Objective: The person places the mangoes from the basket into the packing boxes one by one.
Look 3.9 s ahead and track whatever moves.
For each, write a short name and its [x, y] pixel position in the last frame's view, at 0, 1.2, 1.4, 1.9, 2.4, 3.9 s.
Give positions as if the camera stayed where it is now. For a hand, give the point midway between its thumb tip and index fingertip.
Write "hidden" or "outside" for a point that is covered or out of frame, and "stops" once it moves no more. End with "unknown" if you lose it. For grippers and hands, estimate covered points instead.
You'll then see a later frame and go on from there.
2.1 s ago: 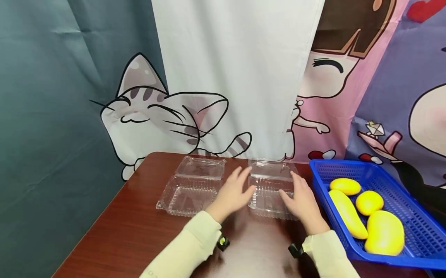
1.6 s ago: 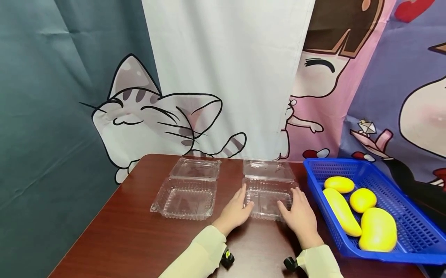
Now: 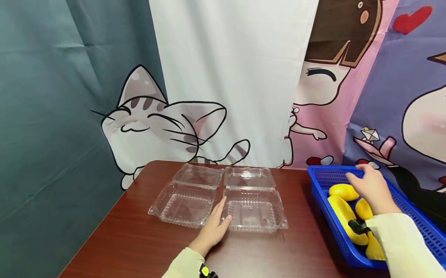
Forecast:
small yellow mango: [364, 208] [362, 208] [363, 202] [349, 182] [302, 176] [240, 215]
right hand: [354, 170] [361, 202] [364, 195] [350, 175] [298, 172] [238, 217]

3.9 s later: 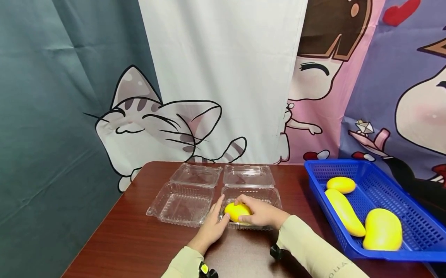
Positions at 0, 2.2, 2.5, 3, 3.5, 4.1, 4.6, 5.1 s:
large yellow mango: [383, 230] [381, 220] [374, 193] [321, 173] [275, 186] [261, 197] [255, 201] [253, 202]
right hand: [236, 214] [377, 199] [372, 170] [325, 148] [279, 170] [265, 191] [261, 206] [259, 207]

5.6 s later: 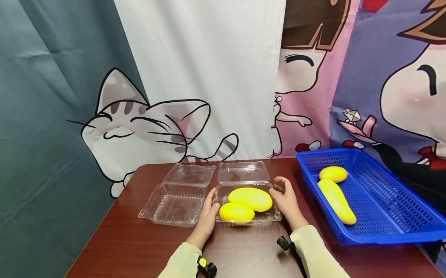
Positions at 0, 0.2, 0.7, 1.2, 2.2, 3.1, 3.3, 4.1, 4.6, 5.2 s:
clear plastic clamshell box: [246, 196] [248, 195] [251, 198] [251, 200] [252, 202] [257, 210] [258, 206] [253, 185] stops
small yellow mango: [237, 213] [238, 210] [243, 218] [242, 223] [243, 223] [247, 228] [247, 223] [244, 195] stops
large yellow mango: [250, 199] [253, 199] [257, 205] [256, 207] [257, 208] [260, 210] [260, 206] [256, 183] stops
left hand: [216, 196] [216, 191] [219, 189] [220, 190] [218, 181] [222, 191] stops
right hand: [273, 184] [276, 186] [277, 187] [275, 184] [280, 169] [286, 178] [286, 179] [279, 180] [278, 184] [281, 185]

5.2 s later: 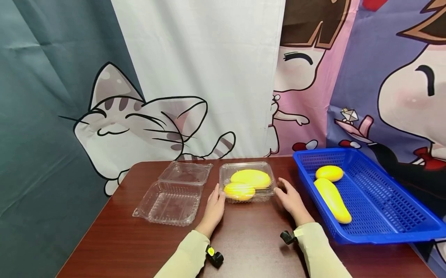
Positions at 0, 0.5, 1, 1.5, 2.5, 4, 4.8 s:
clear plastic clamshell box: [247, 182] [246, 181] [245, 179] [245, 180] [245, 179] [267, 172] [265, 172]
small yellow mango: [240, 192] [238, 190] [238, 189] [237, 189] [238, 188] [258, 179] [258, 180]
large yellow mango: [251, 179] [250, 178] [249, 176] [249, 177] [249, 176] [269, 169] [269, 169]
left hand: [220, 188] [222, 191] [223, 193] [220, 191] [221, 190] [218, 185] [143, 187]
right hand: [278, 184] [274, 189] [273, 189] [272, 190] [274, 181] [265, 177] [269, 177]

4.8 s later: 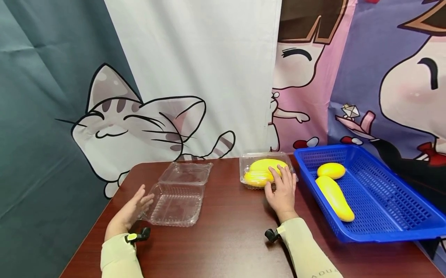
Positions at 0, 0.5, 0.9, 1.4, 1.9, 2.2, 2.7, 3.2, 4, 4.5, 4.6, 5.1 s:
clear plastic clamshell box: [178, 196] [189, 198] [195, 194] [202, 194] [207, 197] stops
small yellow mango: [331, 171] [331, 171] [331, 171] [331, 171] [331, 171] [331, 171] [330, 172] [327, 173] [327, 160] [278, 155] [263, 160] [209, 199]
left hand: [142, 188] [154, 184] [168, 184] [177, 187] [181, 189] stops
right hand: [269, 176] [269, 176] [270, 176] [272, 164] [325, 122] [329, 143] [323, 166] [320, 174] [318, 159] [270, 157] [255, 163] [201, 208]

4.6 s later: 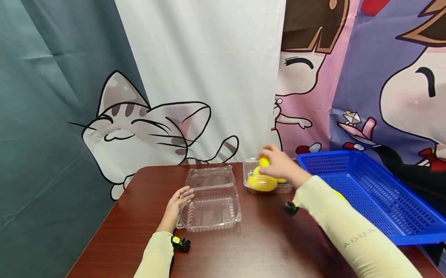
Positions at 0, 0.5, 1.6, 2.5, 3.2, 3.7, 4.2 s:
small yellow mango: [266, 163] [213, 201] [196, 215] [199, 214] stops
long yellow mango: [341, 199] [341, 199] [341, 199] [341, 199] [341, 199] [336, 190] [330, 177]
right hand: [258, 166] [205, 209] [185, 214] [303, 157] [325, 184] unknown

